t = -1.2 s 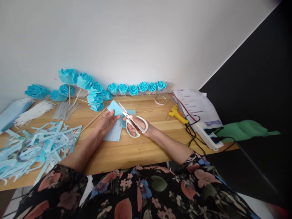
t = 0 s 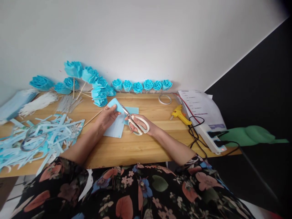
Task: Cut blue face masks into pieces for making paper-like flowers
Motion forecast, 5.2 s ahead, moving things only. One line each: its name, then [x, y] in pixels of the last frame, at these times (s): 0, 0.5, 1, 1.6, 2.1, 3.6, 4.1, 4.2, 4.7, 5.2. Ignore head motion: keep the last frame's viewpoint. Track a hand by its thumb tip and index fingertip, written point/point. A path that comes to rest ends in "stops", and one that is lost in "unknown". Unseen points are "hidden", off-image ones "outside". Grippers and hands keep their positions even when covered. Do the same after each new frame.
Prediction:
blue and white mask square: [115, 105] [113, 104] [117, 107] [117, 107] [117, 107] [116, 108] [118, 109] stops
left hand: [118, 104]/[117, 104] [115, 102]/[112, 105] [120, 106]/[120, 107] [122, 106]/[119, 107] [121, 106]/[118, 108] [119, 105]/[120, 107] [121, 108]/[121, 109] stops
right hand: [134, 117]/[126, 121] [133, 118]/[124, 122] [133, 117]/[125, 121] [133, 116]/[125, 120] [131, 118]/[125, 120] [132, 118]/[124, 115] [130, 119]/[125, 111] [130, 118]/[124, 112] [130, 118]/[125, 112] [133, 117]/[125, 108]

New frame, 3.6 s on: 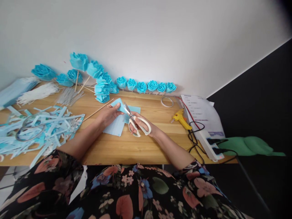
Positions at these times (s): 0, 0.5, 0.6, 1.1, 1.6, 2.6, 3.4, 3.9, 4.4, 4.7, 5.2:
blue and white mask square: [119, 105] [120, 107] [121, 107] [120, 107] [122, 107] [121, 106] [119, 106] [122, 110] stops
left hand: [122, 103]/[122, 105] [124, 106]/[124, 107] [124, 106]/[124, 108] [123, 106]/[124, 107] [125, 108]/[125, 108] [123, 106]/[124, 107] [121, 104]/[122, 106] [126, 109]/[127, 111] [126, 109]/[127, 112] [126, 109]/[128, 112] [125, 108]/[127, 109]
right hand: [135, 117]/[126, 114] [132, 118]/[127, 110] [132, 117]/[126, 110] [133, 116]/[126, 110] [136, 117]/[127, 107] [133, 117]/[128, 108] [132, 117]/[126, 111] [136, 117]/[126, 110] [136, 117]/[127, 108] stops

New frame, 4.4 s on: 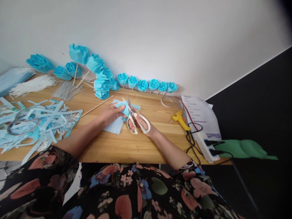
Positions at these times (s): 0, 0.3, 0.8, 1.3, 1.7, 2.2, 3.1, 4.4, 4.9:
white-handled scissors: [134, 117] [134, 116] [134, 115] [134, 116] [136, 116] [150, 105] [153, 108] stops
blue and white mask square: [123, 108] [123, 109] [123, 108] [124, 110] [124, 109] [122, 108] [129, 113] [130, 119] [130, 122]
left hand: [126, 107]/[127, 110] [126, 107]/[127, 109] [125, 106]/[127, 107] [129, 110]/[129, 112] [127, 108]/[128, 110] [125, 106]/[124, 109] [133, 113]/[130, 115] [127, 106]/[128, 121] [135, 120]/[127, 121]
right hand: [136, 115]/[127, 106] [136, 116]/[128, 105] [136, 115]/[128, 105] [137, 115]/[127, 106] [138, 115]/[129, 104] [147, 104]/[142, 97] [128, 118]/[137, 122] [138, 115]/[130, 117] [133, 117]/[131, 105]

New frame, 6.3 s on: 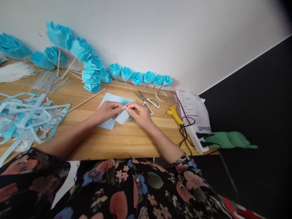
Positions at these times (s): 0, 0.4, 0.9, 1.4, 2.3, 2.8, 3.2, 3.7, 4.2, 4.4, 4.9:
blue and white mask square: [123, 116] [127, 114] [127, 115] [127, 112] [124, 114] [127, 106] [127, 106] [124, 114] [134, 101] [144, 94] [131, 116]
blue and white mask square: [126, 102] [126, 102] [126, 102] [126, 102] [126, 102] [126, 102] [126, 102] [126, 102] [126, 102] [128, 109] [118, 99]
left hand: [127, 108]/[123, 114] [128, 111]/[121, 116] [127, 112]/[123, 115] [126, 108]/[122, 111] [126, 108]/[123, 112] [126, 109]/[120, 113] [125, 107]/[120, 114] [125, 107]/[124, 108] [123, 104]/[120, 106] [126, 111]/[124, 111] [113, 94]/[112, 95]
right hand: [127, 109]/[126, 111] [128, 107]/[127, 105] [128, 107]/[128, 108] [131, 105]/[133, 111] [125, 110]/[126, 112] [134, 103]/[133, 106] [134, 102]/[133, 106] [127, 110]/[128, 112] [139, 99]/[138, 102] [148, 93]/[147, 95] [133, 113]/[134, 114]

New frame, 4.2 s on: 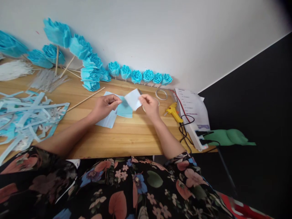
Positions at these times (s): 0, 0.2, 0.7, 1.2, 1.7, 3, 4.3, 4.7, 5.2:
blue and white mask square: [133, 99] [144, 93] [131, 116] [128, 111] hidden [129, 113] stops
blue and white mask square: [125, 108] [127, 107] [117, 97] [117, 96] [123, 100] [120, 107] [126, 105] [123, 105] [123, 106]
left hand: [123, 102]/[120, 105] [126, 109]/[124, 109] [113, 93]/[112, 93] [113, 93]/[113, 92] [115, 95]/[116, 94] [127, 114]/[131, 104] [124, 103]/[119, 110] [126, 106]/[125, 105] [126, 107]/[124, 108]
right hand: [139, 97]/[138, 100] [147, 91]/[147, 94] [133, 111]/[134, 113] [129, 105]/[127, 102] [129, 107]/[127, 100] [122, 112]/[121, 107] [132, 102]/[133, 106] [129, 105]/[131, 109] [127, 106]/[130, 110]

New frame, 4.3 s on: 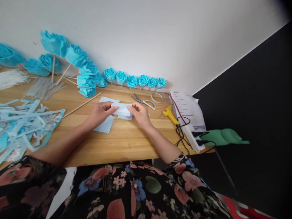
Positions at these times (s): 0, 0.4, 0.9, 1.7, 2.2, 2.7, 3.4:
left hand: [120, 108]/[116, 114] [121, 111]/[121, 110] [122, 111]/[120, 113] [121, 109]/[119, 112] [120, 110]/[119, 112] [118, 106]/[117, 106] [121, 109]/[118, 112]
right hand: [127, 106]/[129, 110] [124, 109]/[127, 113] [123, 110]/[126, 114] [123, 112]/[123, 109] [123, 113]/[122, 104] [125, 110]/[124, 104] [133, 103]/[130, 100]

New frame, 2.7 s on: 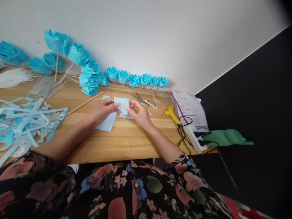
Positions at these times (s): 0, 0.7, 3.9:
left hand: [121, 105]/[119, 105] [123, 108]/[120, 111] [117, 103]/[114, 106]
right hand: [127, 109]/[126, 103] [135, 102]/[132, 99] unknown

